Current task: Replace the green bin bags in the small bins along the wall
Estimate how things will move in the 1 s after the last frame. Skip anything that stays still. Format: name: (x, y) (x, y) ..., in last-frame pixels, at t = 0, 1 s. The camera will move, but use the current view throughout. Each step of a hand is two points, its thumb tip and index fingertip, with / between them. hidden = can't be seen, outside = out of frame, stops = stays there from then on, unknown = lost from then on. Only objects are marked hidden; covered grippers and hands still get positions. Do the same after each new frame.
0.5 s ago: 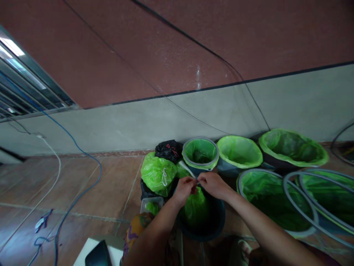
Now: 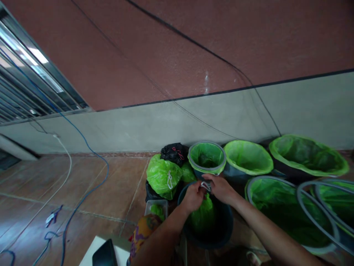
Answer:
right hand: (208, 182)/(200, 181) (208, 191)/(205, 194)

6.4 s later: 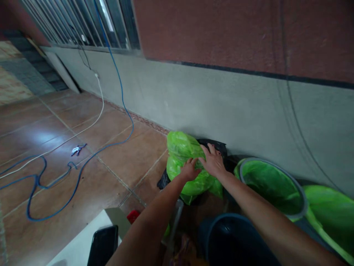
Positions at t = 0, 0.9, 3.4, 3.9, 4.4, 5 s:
filled green bin bag with white drawstring: (185, 154) (197, 151) (228, 179) stops
empty green bin bag: (167, 231) (167, 231) outside outside hidden outside
left hand: (200, 172)/(197, 160) (195, 157)/(192, 143) (276, 236)/(258, 228) (225, 200)/(225, 195) unknown
right hand: (200, 159)/(202, 147) (213, 166)/(212, 167) unknown

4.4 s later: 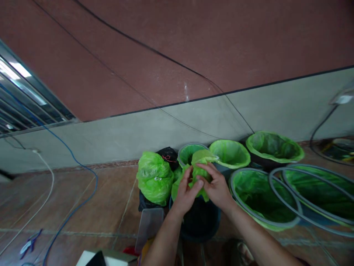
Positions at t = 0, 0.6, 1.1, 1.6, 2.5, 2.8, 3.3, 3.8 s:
empty green bin bag: (199, 171) (191, 189) (193, 188) (188, 200) (193, 196) (193, 201) (197, 204) (200, 201)
right hand: (199, 177)/(195, 166) (202, 174)/(200, 168) (207, 169)/(206, 165) (186, 199)/(176, 191) (203, 174)/(201, 175) (201, 188)/(199, 178) (197, 178)/(194, 179) (210, 184)/(209, 187)

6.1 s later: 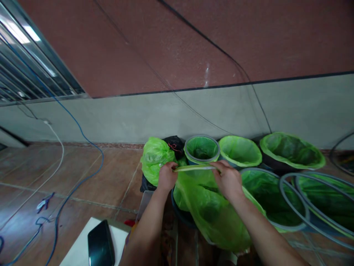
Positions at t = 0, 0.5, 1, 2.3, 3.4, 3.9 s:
empty green bin bag: (213, 207) (212, 189) (216, 175) (262, 201) (235, 156) (246, 181)
left hand: (174, 172)/(178, 166) (164, 168)/(167, 161) (172, 164)/(172, 160) (186, 177)/(191, 170) (170, 163)/(173, 160) (174, 164)/(176, 159)
right hand: (214, 168)/(209, 165) (236, 161)/(231, 158) (226, 165)/(233, 154) (214, 165)/(207, 159) (218, 167)/(220, 152) (224, 164)/(218, 160)

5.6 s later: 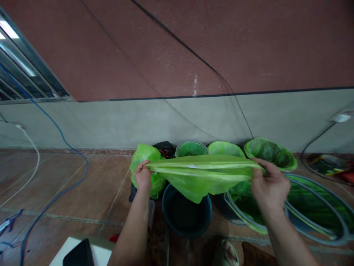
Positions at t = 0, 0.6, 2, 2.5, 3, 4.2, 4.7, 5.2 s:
empty green bin bag: (202, 174) (203, 188) (188, 202) (188, 200) (189, 201) (190, 201) (191, 199) (191, 198)
left hand: (147, 166)/(149, 161) (189, 204)/(192, 179) (177, 184)/(177, 179) (178, 182)/(179, 178) (175, 183)/(176, 182) (175, 182)/(180, 180) (182, 186)/(181, 185) (180, 180)/(182, 181)
right hand: (255, 166)/(252, 160) (196, 182)/(191, 184) unknown

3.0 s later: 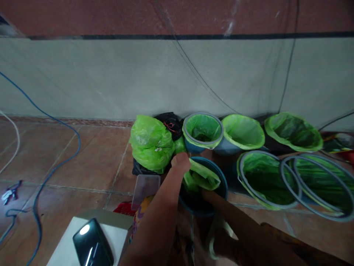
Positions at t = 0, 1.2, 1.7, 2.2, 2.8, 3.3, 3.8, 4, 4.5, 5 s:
left hand: (185, 162)/(186, 160) (186, 162)/(191, 159) (194, 165)/(193, 164) (191, 159)/(192, 159) (185, 155)/(185, 158) (184, 160)/(182, 163) (178, 169)/(178, 166) (176, 169)/(176, 166) (175, 173)/(176, 172) (189, 185)/(194, 180)
right hand: (195, 190)/(192, 186) (218, 167)/(216, 170) (216, 165)/(216, 169) (212, 162)/(216, 165) (215, 161)/(213, 165) (214, 165)/(213, 166) (220, 171)/(219, 171) (223, 173)/(221, 171) (222, 180)/(218, 179) (214, 179)/(207, 175)

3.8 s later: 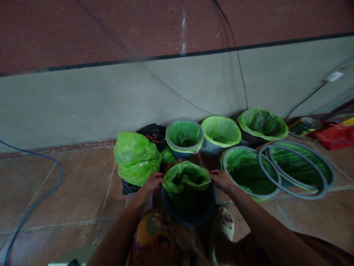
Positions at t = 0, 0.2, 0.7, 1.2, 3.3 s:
left hand: (165, 181)/(165, 178) (164, 181)/(163, 178) (163, 185)/(165, 185) (178, 195)/(182, 189) (193, 201)/(193, 196)
right hand: (207, 174)/(207, 174) (210, 176)/(208, 174) (211, 183)/(207, 182) (201, 184)/(195, 181) unknown

